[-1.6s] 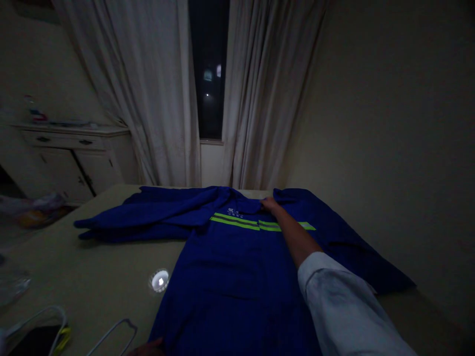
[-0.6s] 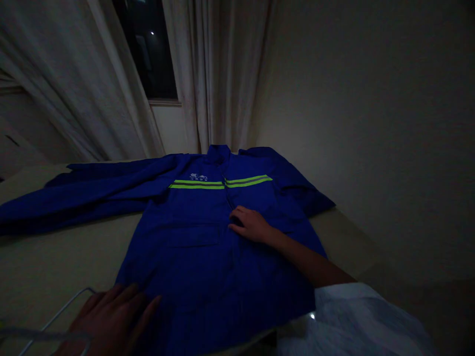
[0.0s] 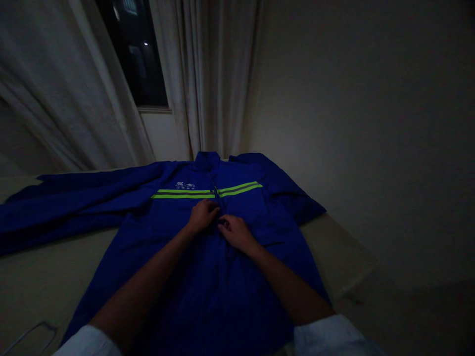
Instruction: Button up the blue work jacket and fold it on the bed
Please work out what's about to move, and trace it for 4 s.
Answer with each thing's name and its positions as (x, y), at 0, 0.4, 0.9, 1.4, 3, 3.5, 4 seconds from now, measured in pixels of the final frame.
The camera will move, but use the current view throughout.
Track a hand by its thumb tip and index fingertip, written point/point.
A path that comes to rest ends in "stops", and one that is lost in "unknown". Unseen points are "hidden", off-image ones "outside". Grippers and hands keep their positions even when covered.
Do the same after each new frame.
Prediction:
left hand: (216, 206)/(216, 208) (213, 207)/(217, 205) (211, 208)/(219, 205) (209, 208)/(218, 203) (232, 211)/(241, 201) unknown
right hand: (219, 225)/(217, 220) (220, 219)/(218, 210) (217, 211)/(219, 211) (217, 209)/(218, 209) unknown

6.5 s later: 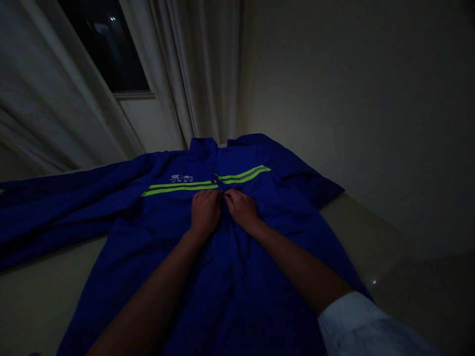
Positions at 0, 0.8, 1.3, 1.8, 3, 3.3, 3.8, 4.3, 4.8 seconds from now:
left hand: (219, 196)/(223, 197) (220, 196)/(224, 195) (218, 193)/(222, 193) (230, 201)/(221, 209) (238, 207)/(225, 215) (241, 202)/(231, 210) (243, 243)/(237, 245) (241, 252)/(232, 258) (243, 248)/(234, 257)
right hand: (224, 197)/(223, 197) (225, 197)/(226, 199) (229, 210)/(223, 207) (227, 232)/(228, 231) (232, 218)/(236, 213) (234, 216)/(241, 211) (233, 271)/(237, 252) (237, 284)/(239, 276) (241, 281)/(242, 272)

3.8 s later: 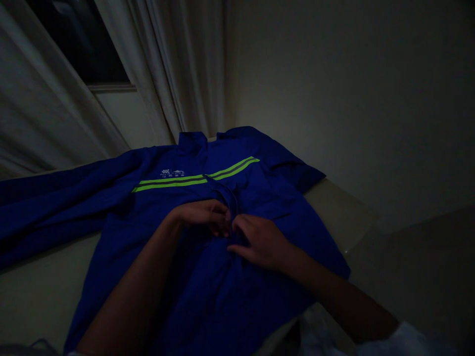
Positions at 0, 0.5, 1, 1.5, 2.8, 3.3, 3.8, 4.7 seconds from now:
left hand: (235, 226)/(230, 230) (234, 234)/(226, 241) (236, 231)/(227, 240) (236, 232)/(225, 241) (256, 218)/(235, 223) (254, 218)/(235, 222) (255, 217)/(237, 223) (230, 183)/(229, 185)
right hand: (227, 252)/(230, 235) (231, 263)/(233, 256) (235, 261)/(236, 253) (234, 261)/(233, 255) (238, 243)/(236, 246) (239, 242)/(236, 246) (240, 240)/(237, 243) (259, 230)/(257, 214)

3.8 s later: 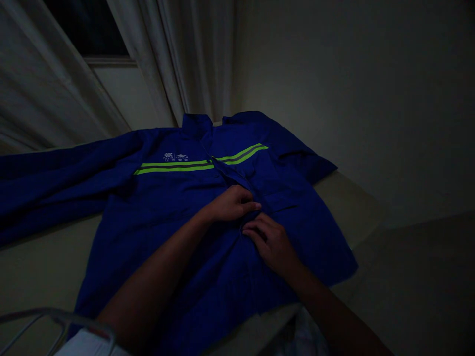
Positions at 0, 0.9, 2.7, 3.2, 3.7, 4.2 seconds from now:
left hand: (263, 205)/(244, 210) (237, 169)/(235, 171) (210, 150)/(208, 144) (218, 183)/(214, 170) (220, 183)/(211, 170) (210, 166)/(209, 168)
right hand: (245, 228)/(243, 231) (266, 219)/(265, 202) (226, 202)/(224, 192) (229, 192)/(235, 190) (214, 170)/(218, 168) (217, 166)/(217, 159)

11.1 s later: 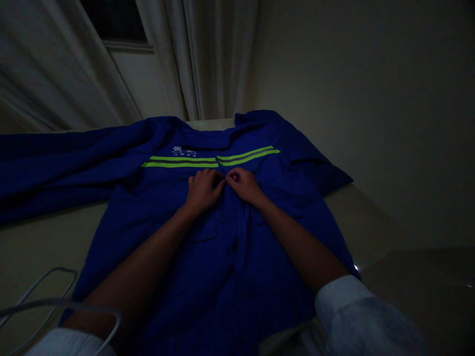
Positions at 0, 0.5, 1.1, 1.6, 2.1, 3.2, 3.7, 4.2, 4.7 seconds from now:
left hand: (223, 181)/(222, 180) (223, 182)/(222, 179) (222, 179)/(219, 179) (215, 181)/(221, 179) (230, 214)/(231, 213) (224, 205)/(228, 204) (225, 211)/(230, 211) (230, 212)/(233, 210) (229, 217)/(227, 216)
right hand: (227, 179)/(226, 179) (226, 176)/(226, 177) (226, 175)/(225, 175) (238, 214)/(234, 207) (241, 202)/(240, 204) (232, 216)/(231, 208) (234, 213)/(230, 209) (233, 213)/(233, 211) (234, 216)/(231, 214)

